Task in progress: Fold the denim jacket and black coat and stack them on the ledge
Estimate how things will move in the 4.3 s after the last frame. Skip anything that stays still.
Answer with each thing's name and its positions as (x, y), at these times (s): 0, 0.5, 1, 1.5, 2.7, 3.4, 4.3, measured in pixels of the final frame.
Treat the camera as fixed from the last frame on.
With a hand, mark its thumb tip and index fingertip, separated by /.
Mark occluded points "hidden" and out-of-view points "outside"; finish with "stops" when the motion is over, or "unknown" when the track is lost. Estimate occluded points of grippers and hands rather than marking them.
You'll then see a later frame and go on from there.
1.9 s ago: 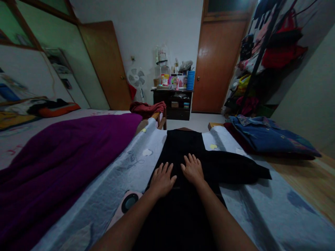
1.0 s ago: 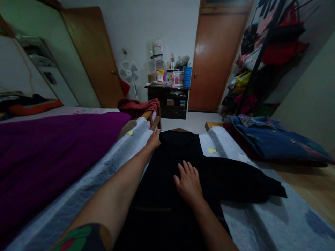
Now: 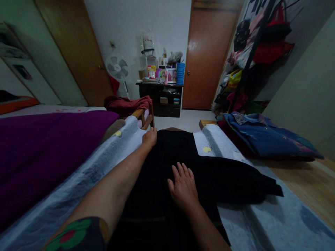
left hand: (156, 137)/(157, 132) (167, 148)/(161, 140) (167, 142)/(159, 136) (171, 148)/(161, 140) (170, 148)/(161, 140) (168, 147)/(161, 140) (164, 148)/(164, 146)

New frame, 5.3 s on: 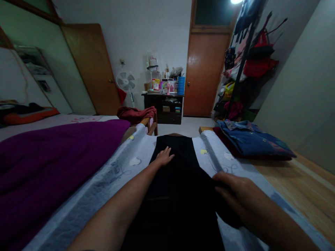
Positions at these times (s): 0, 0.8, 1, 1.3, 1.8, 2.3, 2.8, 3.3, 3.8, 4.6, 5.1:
black coat: (177, 188) (172, 206) (172, 209) (173, 209) (173, 200) (172, 197) (172, 197) (171, 193) stops
left hand: (173, 155)/(172, 149) (171, 194)/(171, 177) unknown
right hand: (216, 187)/(211, 190) (192, 233)/(179, 215) outside/(154, 237) outside/(131, 247) (190, 191)/(183, 185) (187, 184)/(182, 175) (185, 183)/(182, 171) (189, 184)/(182, 180) (190, 188)/(184, 180) (195, 189)/(187, 181) (173, 196)/(173, 176)

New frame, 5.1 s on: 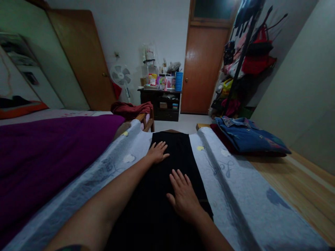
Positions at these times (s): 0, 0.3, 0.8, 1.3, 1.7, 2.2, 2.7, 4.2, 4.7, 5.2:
left hand: (169, 154)/(168, 146) (170, 153)/(168, 146) (165, 148)/(164, 138) (164, 154)/(165, 145) (167, 150)/(164, 140) (162, 178)/(166, 166) (153, 239)/(159, 210) (152, 194)/(154, 181) (152, 182)/(153, 177) (154, 177)/(155, 177)

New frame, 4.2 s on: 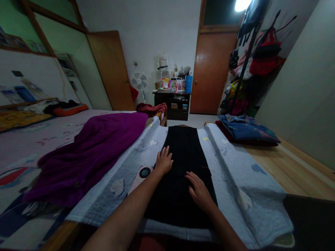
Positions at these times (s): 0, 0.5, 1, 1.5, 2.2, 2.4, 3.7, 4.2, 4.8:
left hand: (172, 161)/(173, 154) (171, 155)/(171, 153) (172, 153)/(172, 154) (166, 150)/(168, 151) (177, 160)/(176, 155) (174, 164)/(175, 160) (176, 191)/(178, 182) (167, 185)/(169, 179) (161, 178)/(166, 173)
right hand: (192, 188)/(185, 177) (191, 187)/(185, 177) (192, 188)/(185, 177) (192, 188)/(185, 177) (189, 164)/(186, 159) (190, 164)/(188, 160) (188, 188)/(185, 178) (188, 193)/(185, 183) (182, 187)/(181, 178)

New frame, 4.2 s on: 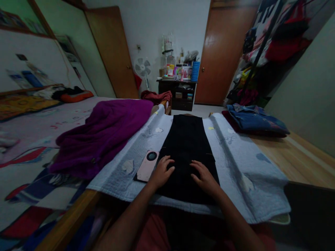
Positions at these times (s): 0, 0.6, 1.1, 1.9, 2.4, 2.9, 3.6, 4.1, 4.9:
left hand: (173, 167)/(175, 162) (167, 161)/(172, 156) (169, 165)/(172, 164) (165, 147)/(164, 145) (179, 158)/(181, 151) (185, 167)/(185, 159) (184, 167)/(185, 160) (181, 166)/(184, 159) (179, 141)/(179, 135)
right hand: (193, 175)/(190, 166) (187, 169)/(186, 162) (187, 170)/(186, 162) (188, 169)/(186, 162) (191, 167)/(189, 163) (213, 156)/(212, 154) (198, 148)/(197, 143) (193, 142)/(195, 141) (196, 142)/(193, 136)

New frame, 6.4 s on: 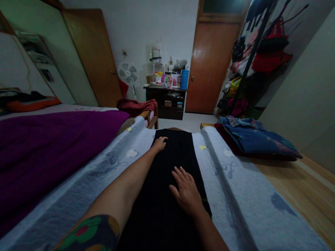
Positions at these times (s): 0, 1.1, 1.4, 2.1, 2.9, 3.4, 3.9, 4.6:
left hand: (164, 144)/(168, 139) (170, 149)/(169, 141) (168, 153)/(172, 148) unknown
right hand: (170, 187)/(171, 172) (172, 186)/(172, 173) (172, 187)/(171, 173) (171, 192)/(171, 177) (177, 244)/(176, 214) (184, 226)/(178, 216) (181, 187)/(177, 185) (182, 189)/(178, 185)

